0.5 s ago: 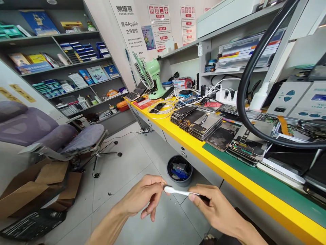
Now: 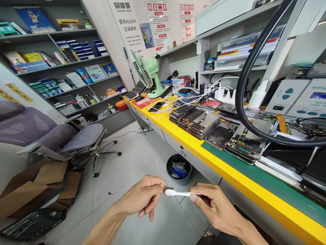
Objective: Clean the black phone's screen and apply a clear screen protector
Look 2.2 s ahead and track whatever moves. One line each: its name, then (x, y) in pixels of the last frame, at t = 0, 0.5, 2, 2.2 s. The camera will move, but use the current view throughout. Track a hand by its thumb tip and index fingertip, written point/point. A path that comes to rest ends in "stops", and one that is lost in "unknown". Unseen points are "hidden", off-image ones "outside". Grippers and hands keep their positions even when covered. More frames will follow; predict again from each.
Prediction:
white and black toothbrush: (188, 194) (195, 188) stops
left hand: (164, 188)/(167, 198) (164, 186)/(172, 188) (141, 168)/(171, 169) (142, 169)/(172, 170)
right hand: (191, 193)/(193, 202) (195, 190)/(197, 202) (194, 180)/(191, 190) (192, 184)/(189, 194)

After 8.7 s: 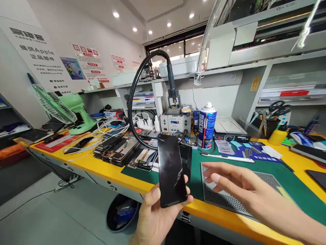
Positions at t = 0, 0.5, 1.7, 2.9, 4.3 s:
black phone screen: (171, 170) (195, 159) (237, 184) (238, 184) (230, 175)
left hand: (160, 187)/(177, 176) (211, 190)/(204, 166) (210, 188)/(218, 168) (205, 185)/(214, 166) (204, 173)/(208, 156)

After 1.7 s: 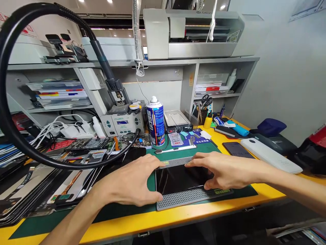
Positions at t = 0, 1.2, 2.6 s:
black phone screen: (183, 178) (185, 178) (178, 171)
left hand: (159, 197)/(168, 167) (156, 194)/(165, 166) (154, 181)/(158, 157)
right hand: (208, 188)/(185, 166) (206, 184)/(188, 164) (198, 184)/(184, 164)

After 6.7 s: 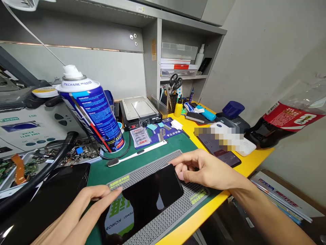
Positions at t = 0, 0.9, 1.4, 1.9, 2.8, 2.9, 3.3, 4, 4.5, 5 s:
black phone screen: (143, 202) (144, 202) (142, 181) (142, 180) (137, 190) (139, 193) (146, 199) (148, 200) (147, 200) (145, 202)
right hand: (178, 179)/(168, 170) (177, 173)/(167, 164) (174, 169)/(173, 177) (176, 167)/(173, 173) (163, 174)/(156, 167) (164, 174)/(157, 167) (165, 175)/(162, 165) (167, 177)/(166, 163) (165, 177)/(164, 161) (170, 172)/(169, 163)

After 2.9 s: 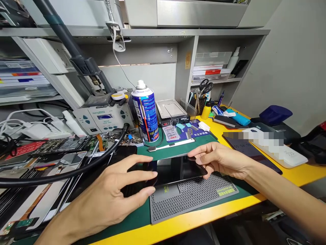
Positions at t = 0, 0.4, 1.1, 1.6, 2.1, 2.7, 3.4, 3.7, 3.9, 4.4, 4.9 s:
black phone screen: (176, 170) (180, 178) (180, 180) (180, 179) (178, 180) (179, 175) (182, 169) (182, 166) (181, 170) (182, 176) (180, 180)
left hand: (147, 187)/(158, 174) (157, 199)/(163, 170) (151, 206)/(163, 173) (153, 203)/(160, 171) (152, 199)/(158, 171) (151, 188)/(159, 170) (171, 173)/(168, 165) (164, 169)/(165, 169) (161, 173)/(165, 175) (161, 182)/(171, 175) (162, 199)/(166, 176)
right hand: (195, 162)/(188, 157) (195, 163)/(191, 157) (196, 167)/(194, 157) (195, 166)/(192, 155) (199, 163)/(197, 157) (199, 187)/(186, 166) (193, 170)/(185, 164) (192, 168)/(185, 164) (196, 179)/(186, 169) (200, 189)/(188, 172) (201, 191)/(188, 175)

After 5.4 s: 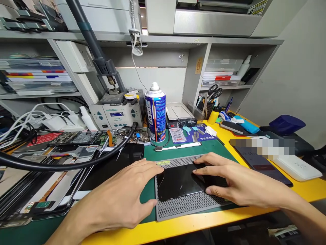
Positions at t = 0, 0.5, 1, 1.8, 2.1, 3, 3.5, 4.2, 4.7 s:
white cleaning cloth: (210, 131) (210, 131) (210, 131) (212, 126) (216, 137) (195, 180) (194, 178) (181, 155) (181, 156)
left hand: (152, 198)/(163, 170) (158, 198)/(165, 170) (156, 194)/(163, 172) (158, 194)/(166, 173) (159, 195)/(165, 174) (159, 196)/(166, 172) (163, 195)/(170, 172) (173, 145)/(177, 160) (174, 150)/(175, 162)
right hand: (208, 191)/(193, 173) (208, 192)/(191, 171) (218, 137)/(216, 137) (211, 128)/(215, 130) (220, 135)/(223, 144) (205, 185)/(200, 189) (205, 191)/(197, 194) (193, 143)/(190, 145) (191, 142)/(189, 145)

